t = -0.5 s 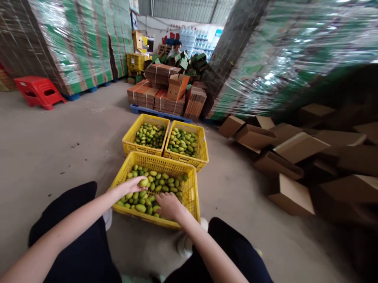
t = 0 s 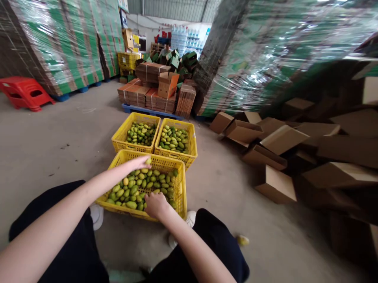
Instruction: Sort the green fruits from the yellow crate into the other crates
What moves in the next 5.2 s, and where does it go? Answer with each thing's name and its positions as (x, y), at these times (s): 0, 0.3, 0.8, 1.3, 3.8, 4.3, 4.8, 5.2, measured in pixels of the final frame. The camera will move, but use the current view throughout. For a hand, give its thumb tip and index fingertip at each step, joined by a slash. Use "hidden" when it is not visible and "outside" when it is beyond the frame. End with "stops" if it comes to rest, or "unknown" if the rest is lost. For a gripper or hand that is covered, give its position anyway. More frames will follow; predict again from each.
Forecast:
green mango: hidden hidden hidden hidden (184, 174) (171, 169) (161, 168) (157, 160)
yellow-green mango: hidden hidden hidden hidden hidden (157, 161) (146, 163) (146, 159)
left hand: (151, 148)/(155, 151) (144, 155)/(144, 156) (126, 180)/(125, 184) (139, 177)/(136, 177) unknown
right hand: (147, 206)/(146, 198) (144, 202)/(143, 196) (150, 198)/(150, 193) (153, 208)/(151, 199) (177, 175)/(180, 166) (165, 173)/(168, 161) (157, 174)/(162, 160) (152, 166)/(158, 154)

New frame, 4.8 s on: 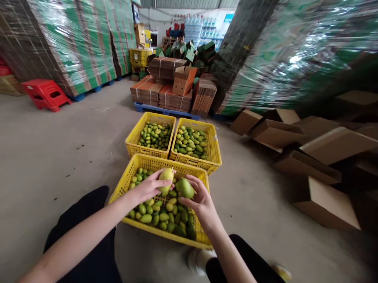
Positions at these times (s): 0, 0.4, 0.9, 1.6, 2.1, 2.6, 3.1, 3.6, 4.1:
green mango: (185, 188) (181, 179) (180, 175) (179, 170) (180, 170) (176, 176) (183, 166) (183, 175) (180, 171)
yellow-green mango: (166, 180) (167, 176) (168, 169) (164, 167) (166, 166) (163, 172) (168, 163) (157, 164) (158, 161)
left hand: (173, 183)/(174, 172) (173, 181)/(170, 169) (172, 176)/(171, 164) (169, 177)/(167, 161) (169, 175)/(169, 159) (165, 159)/(167, 171) (169, 168)/(166, 156) (161, 156)/(164, 161) (155, 150)/(164, 155)
right hand: (181, 197)/(186, 177) (176, 188)/(181, 170) (176, 186)/(181, 168) (173, 177)/(177, 163) (174, 176)/(178, 163) (178, 168)/(178, 169) (177, 172)/(184, 160) (180, 167)/(180, 169) (186, 162)/(178, 165)

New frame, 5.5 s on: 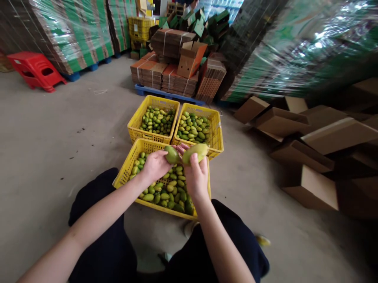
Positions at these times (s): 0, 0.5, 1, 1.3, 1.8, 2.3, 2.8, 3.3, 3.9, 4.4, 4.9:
green mango: (172, 155) (170, 150) (172, 149) (168, 150) (166, 159) (172, 143) (159, 149) (162, 152) (164, 158) (157, 149) (159, 145)
yellow-green mango: (196, 154) (207, 153) (183, 155) (182, 155) (179, 160) (185, 148) (188, 153) (187, 158) (188, 156) (181, 159) (182, 157)
left hand: (168, 151)/(175, 143) (179, 157)/(175, 144) (177, 157)/(176, 142) (172, 148)/(173, 143) (168, 150)/(167, 160) (174, 150)/(170, 136) (157, 133)/(167, 136) (166, 141)/(167, 145) (165, 148)/(171, 152) (157, 140)/(162, 145) (154, 142)/(160, 141)
right hand: (193, 152)/(188, 146) (199, 149)/(203, 145) (175, 157)/(182, 147) (175, 160)/(187, 145) (179, 148)/(177, 155) (178, 154)/(188, 142) (189, 146)/(184, 148) (190, 146)/(183, 150) (186, 151)/(187, 146) (183, 147)/(178, 153) (186, 152)/(180, 152)

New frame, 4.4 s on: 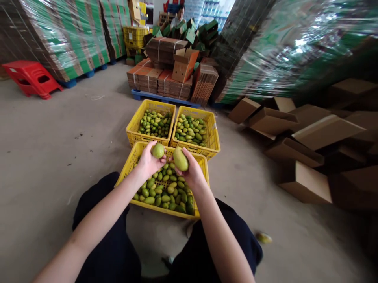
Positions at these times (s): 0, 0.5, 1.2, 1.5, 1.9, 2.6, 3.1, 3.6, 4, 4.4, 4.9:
green mango: (158, 151) (159, 146) (166, 149) (170, 147) (171, 148) (166, 137) (158, 150) (159, 151) (161, 154) stops
yellow-green mango: (181, 160) (182, 157) (187, 154) (187, 150) (186, 151) (189, 151) (179, 157) (184, 158) stops
left hand: (157, 142)/(162, 146) (154, 143)/(160, 143) (159, 135)/(175, 151) (175, 157)/(166, 139) (173, 156)/(167, 140) (162, 143)/(162, 136) (156, 138)/(166, 144) (158, 140)/(163, 146) (160, 144)/(169, 145) (159, 145)/(167, 146) (162, 145)/(164, 140)
right hand: (182, 147)/(178, 154) (186, 152)/(180, 152) (196, 143)/(177, 148) (182, 156)/(185, 139) (180, 157)/(189, 142) (193, 147)/(185, 146) (186, 148)/(180, 146) (187, 149)/(181, 151) (187, 149)/(181, 150) (188, 150)/(184, 145) (191, 153)/(188, 146)

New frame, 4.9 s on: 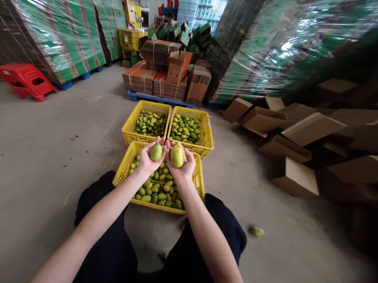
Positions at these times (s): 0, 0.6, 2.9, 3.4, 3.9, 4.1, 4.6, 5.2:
green mango: (156, 153) (155, 167) hidden hidden hidden hidden hidden hidden
yellow-green mango: (177, 156) (185, 169) hidden hidden hidden hidden hidden hidden
pale yellowish mango: hidden hidden hidden hidden (179, 172) (182, 177) (189, 184) (187, 185)
left hand: (155, 143)/(158, 137) (158, 161)/(160, 159) (140, 189)/(140, 193) (139, 192)/(139, 196) (140, 194)/(139, 197) (141, 198)/(141, 200) (155, 202)/(161, 197) (161, 188)/(159, 182)
right hand: (183, 149)/(180, 143) (186, 162)/(185, 158) (168, 193)/(169, 189) (165, 193)/(164, 187) (178, 177)/(176, 169) (182, 180)/(179, 172) (193, 187)/(188, 182) (190, 187)/(185, 182)

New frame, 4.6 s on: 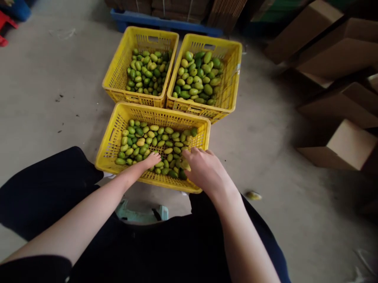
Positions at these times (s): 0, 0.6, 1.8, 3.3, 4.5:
pale yellowish mango: (185, 164) (182, 166) (168, 130) (163, 124) (185, 132)
small green mango: hidden (157, 153) (144, 122) (142, 118) (133, 123)
left hand: (154, 168)/(161, 163) (157, 158)/(156, 152) (148, 134)/(154, 113) (144, 132)/(142, 108) (139, 110)/(144, 109)
right hand: (189, 169)/(184, 160) (185, 170)/(179, 161) (162, 130)/(168, 118) (152, 134)/(174, 118) (197, 108)/(178, 119)

